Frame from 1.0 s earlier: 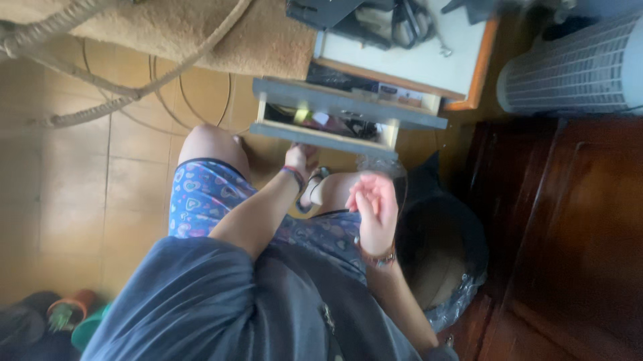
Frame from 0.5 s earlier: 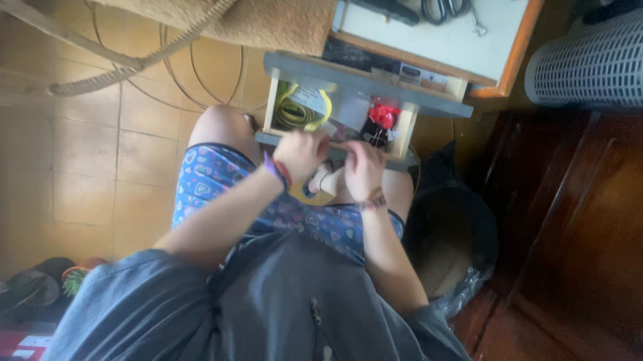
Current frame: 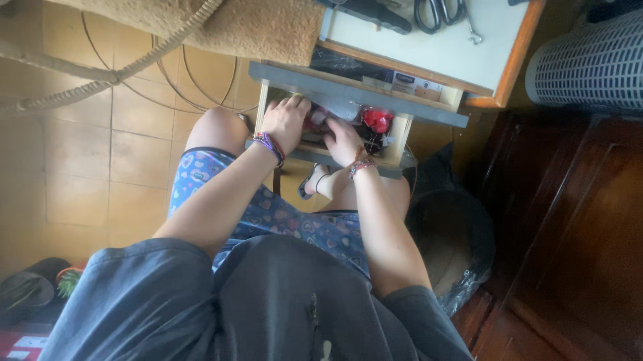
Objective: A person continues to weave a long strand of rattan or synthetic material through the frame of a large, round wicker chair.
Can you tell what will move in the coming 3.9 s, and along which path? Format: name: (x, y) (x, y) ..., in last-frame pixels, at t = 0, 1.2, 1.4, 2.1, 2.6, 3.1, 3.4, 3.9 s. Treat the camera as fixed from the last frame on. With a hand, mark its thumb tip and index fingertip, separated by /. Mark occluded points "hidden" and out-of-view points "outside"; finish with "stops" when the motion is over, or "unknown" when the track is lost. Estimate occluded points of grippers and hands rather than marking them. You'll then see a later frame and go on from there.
small green staple box: hidden (348, 158) (349, 167) (346, 184) (342, 190) (339, 198) (353, 196) (338, 205)
left hand: (306, 119)/(308, 111) (340, 154)/(343, 143) (338, 160)/(341, 148) (331, 180)/(335, 170) (328, 185)/(318, 183) (326, 203)/(322, 193) (309, 247)/(343, 208) (305, 239)/(320, 216)
right hand: (325, 136)/(323, 119) (348, 165)/(348, 148) (350, 172)/(348, 155) (361, 180)/(357, 155) (364, 179)/(357, 163) (365, 176)/(347, 169) (370, 174)/(357, 163) (371, 181)/(355, 168)

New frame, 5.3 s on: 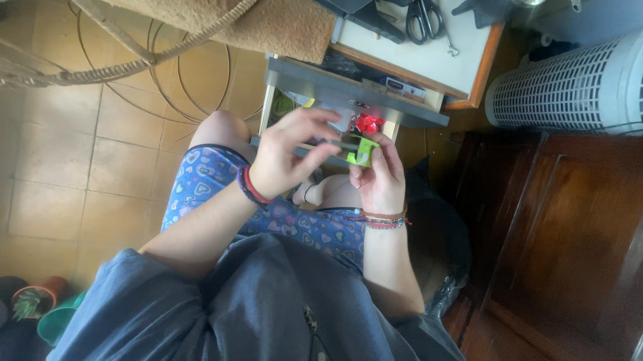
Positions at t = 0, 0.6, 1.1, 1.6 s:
small green staple box: (364, 152) (320, 130) (327, 133) (341, 137)
strip of metal staples: (344, 145) (315, 115) (369, 140) (401, 158)
black staple gun: (359, 14) (359, 14) (359, 14) (385, 15)
left hand: (337, 144)/(337, 138) (299, 116)/(301, 112) (371, 103)/(370, 87) (359, 44)/outside
right hand: (376, 150)/(369, 137) (339, 129)/(343, 117) (379, 148)/(378, 136) (406, 170)/(414, 161)

